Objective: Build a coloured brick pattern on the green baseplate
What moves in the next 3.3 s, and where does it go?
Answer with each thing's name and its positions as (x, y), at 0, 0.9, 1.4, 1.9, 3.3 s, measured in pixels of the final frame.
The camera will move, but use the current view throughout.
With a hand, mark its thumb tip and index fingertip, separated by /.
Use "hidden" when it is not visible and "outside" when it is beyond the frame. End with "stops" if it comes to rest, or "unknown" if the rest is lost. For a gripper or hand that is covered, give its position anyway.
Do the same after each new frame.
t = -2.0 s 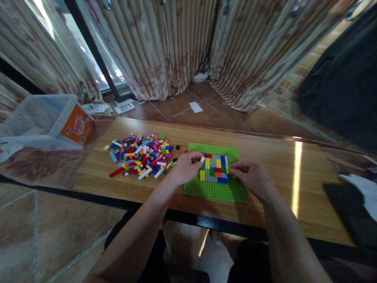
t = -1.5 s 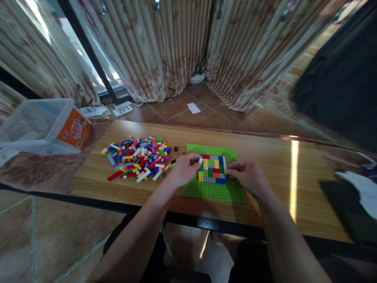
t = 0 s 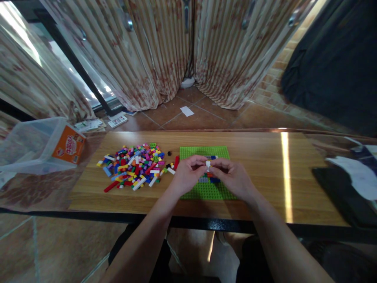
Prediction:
small white brick: (208, 164) (221, 176) stops
left hand: (209, 169)/(209, 162) (193, 166)/(194, 162) (193, 167)/(195, 162) (193, 169)/(195, 165) (191, 169)/(193, 165)
right hand: (208, 168)/(205, 167) (217, 177)/(222, 182) (219, 176)/(222, 181) (219, 176)/(221, 181) (219, 171)/(221, 178)

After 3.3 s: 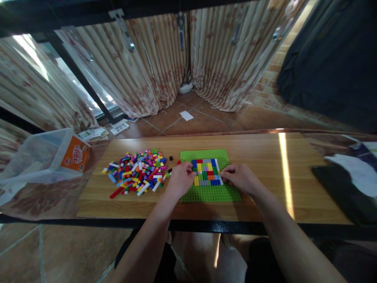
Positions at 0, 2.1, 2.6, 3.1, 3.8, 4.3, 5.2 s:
right hand: (220, 173)/(222, 180) (220, 162)/(219, 156) (205, 188)/(199, 160) (209, 182)/(203, 162) (209, 184)/(205, 163) (208, 183)/(205, 164) (198, 168)/(196, 162)

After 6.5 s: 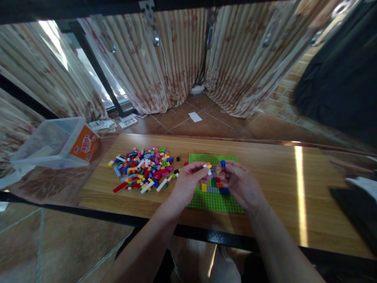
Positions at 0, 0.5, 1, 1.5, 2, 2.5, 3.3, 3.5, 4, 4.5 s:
long red brick: (186, 164) (186, 164) (186, 164) (186, 164) (186, 164) (184, 167) (180, 171) (180, 171) (179, 173) (188, 165)
short white brick: (208, 170) (209, 171) (212, 173) (196, 163) (155, 153) (150, 158) (149, 166) (144, 165) hidden hidden
small blue brick: (223, 164) (225, 169) (220, 172) (215, 174) (191, 175) hidden hidden hidden hidden hidden
small yellow brick: (210, 166) (211, 167) (211, 168) (210, 169) (189, 170) hidden hidden hidden hidden hidden
small purple brick: (213, 172) (215, 174) (216, 178) (218, 182) (192, 178) (182, 184) stops
left hand: (212, 169)/(208, 167) (214, 170)/(211, 170) (218, 172)/(214, 174) (198, 162)/(195, 161) (155, 152)/(153, 150) (154, 159)/(154, 157) (147, 169)/(154, 166) (138, 163)/(143, 161) (136, 166)/(139, 159) (155, 155)/(158, 147)
right hand: (225, 164)/(222, 167) (227, 163)/(221, 166) (211, 166)/(211, 172) (212, 164)/(210, 168) (190, 162)/(188, 163) (182, 164)/(178, 162) (183, 170)/(181, 168) (182, 171)/(179, 170) (180, 174)/(176, 173) (190, 168)/(187, 163)

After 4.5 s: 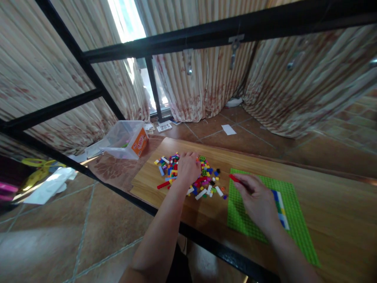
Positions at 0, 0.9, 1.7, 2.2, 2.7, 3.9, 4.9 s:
long red brick: (234, 178) (258, 185) (253, 183) (253, 183) (253, 183) (250, 183) (253, 184)
left hand: (198, 161)/(201, 154) (248, 190)/(249, 173) (248, 191)/(249, 174) (247, 192)/(249, 174) (248, 191)/(249, 173) (246, 186)/(249, 171) (248, 180)/(251, 174)
right hand: (237, 182)/(233, 176) (269, 186)/(261, 180) (259, 184)/(253, 179) (259, 184)/(252, 179) (258, 184)/(252, 179) (257, 184)/(252, 179) (260, 184)/(256, 185)

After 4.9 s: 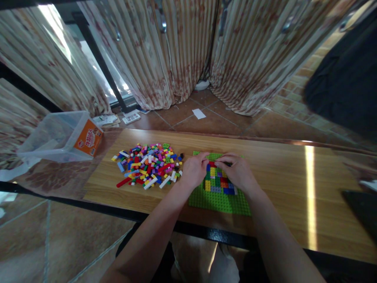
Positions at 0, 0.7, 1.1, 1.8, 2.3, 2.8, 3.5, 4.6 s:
lime green brick: (166, 145) (166, 145) (166, 145) (166, 144) (166, 144) (214, 159) hidden (173, 161)
left hand: (207, 161)/(210, 155) (207, 161)/(209, 155) (190, 151)/(193, 142) (164, 151)/(171, 146) (166, 147)/(170, 144) (210, 163)/(213, 157) (174, 159)/(179, 154) (129, 149)/(131, 151)
right hand: (216, 162)/(214, 164) (216, 162)/(214, 165) (229, 156)/(224, 157) (227, 163)/(226, 162) (229, 161)/(226, 160) (219, 168)/(216, 160) (221, 163)/(219, 162) (222, 162)/(219, 162)

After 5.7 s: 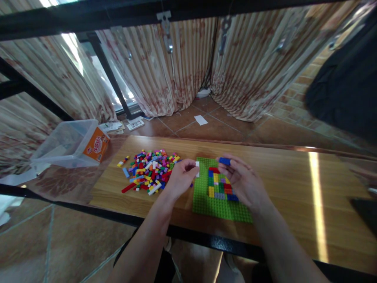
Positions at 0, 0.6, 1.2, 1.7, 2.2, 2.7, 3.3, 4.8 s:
long white brick: (197, 168) (199, 165) (210, 170) (225, 171) (227, 171) (227, 171) stops
left hand: (200, 168)/(201, 169) (200, 170)/(203, 170) (209, 172)/(213, 171) (212, 173)/(218, 165) (214, 169)/(218, 165) (222, 168)/(223, 170) stops
right hand: (229, 162)/(222, 157) (228, 168)/(228, 164) (223, 170)/(220, 169) (232, 173)/(228, 171) (234, 172)/(232, 173) (233, 173)/(230, 173) (237, 173)/(231, 172) (237, 173)/(232, 174)

